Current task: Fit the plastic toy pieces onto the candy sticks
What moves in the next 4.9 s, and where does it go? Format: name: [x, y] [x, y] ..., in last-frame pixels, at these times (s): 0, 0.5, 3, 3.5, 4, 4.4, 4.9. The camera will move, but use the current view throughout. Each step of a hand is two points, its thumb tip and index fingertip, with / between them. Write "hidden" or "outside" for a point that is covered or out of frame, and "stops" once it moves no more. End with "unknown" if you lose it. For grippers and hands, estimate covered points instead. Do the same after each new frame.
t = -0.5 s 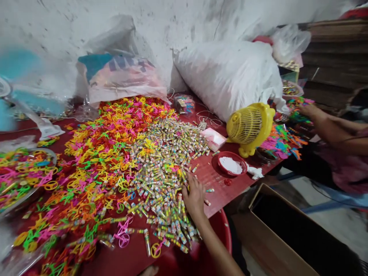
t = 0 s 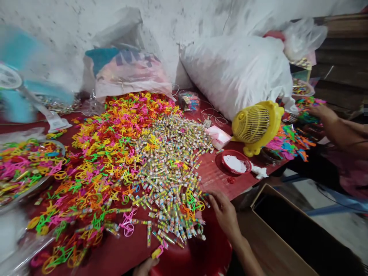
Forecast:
red plastic basin: hidden [191, 254] hidden hidden [184, 256] [188, 262] [191, 261]
bunch of candy sticks: [170, 195] [169, 197] [165, 201] [165, 201] [165, 201] [169, 214] [171, 214]
pink and yellow toy pieces: [179, 165] [179, 165] [157, 160] [128, 132] hidden hidden hidden
right hand: [208, 197]/[205, 193] [186, 215]/[191, 196] [164, 154]/[164, 159] [139, 130]/[138, 133] [165, 168]/[169, 160] [168, 184]/[170, 176] [208, 188]/[208, 177]

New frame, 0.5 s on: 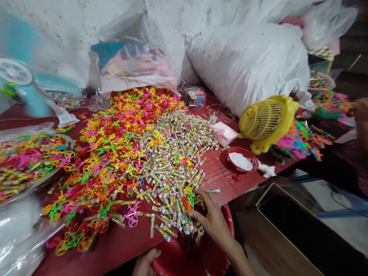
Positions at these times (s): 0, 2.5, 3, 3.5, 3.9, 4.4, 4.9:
red plastic basin: [193, 247] hidden hidden [185, 248] [190, 254] [192, 253] [183, 263]
bunch of candy sticks: [171, 192] [168, 195] [168, 195] [167, 195] [171, 208] [174, 208] [165, 222]
pink and yellow toy pieces: [186, 161] [160, 154] [131, 126] hidden hidden hidden hidden
right hand: [189, 210]/[194, 192] [167, 149]/[167, 154] [143, 125]/[142, 128] [168, 164]/[173, 155] [171, 179]/[173, 171] [212, 185]/[211, 173] [181, 205]/[178, 191]

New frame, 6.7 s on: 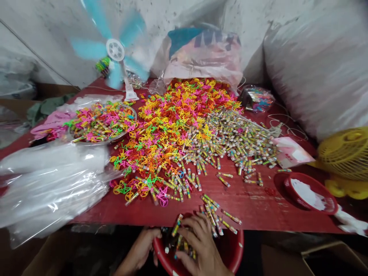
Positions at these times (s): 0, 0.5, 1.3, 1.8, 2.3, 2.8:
bunch of candy sticks: [193, 234] [188, 242] [189, 241] [193, 245] stops
pink plastic toy pieces: [163, 196] [163, 196] [165, 222] [170, 242] [170, 238] [169, 235]
right hand: [179, 252]/[177, 233] [182, 186]/[177, 174] [184, 226]/[179, 221] [199, 238]/[199, 225] [198, 211]/[190, 200] [196, 199]/[192, 190]

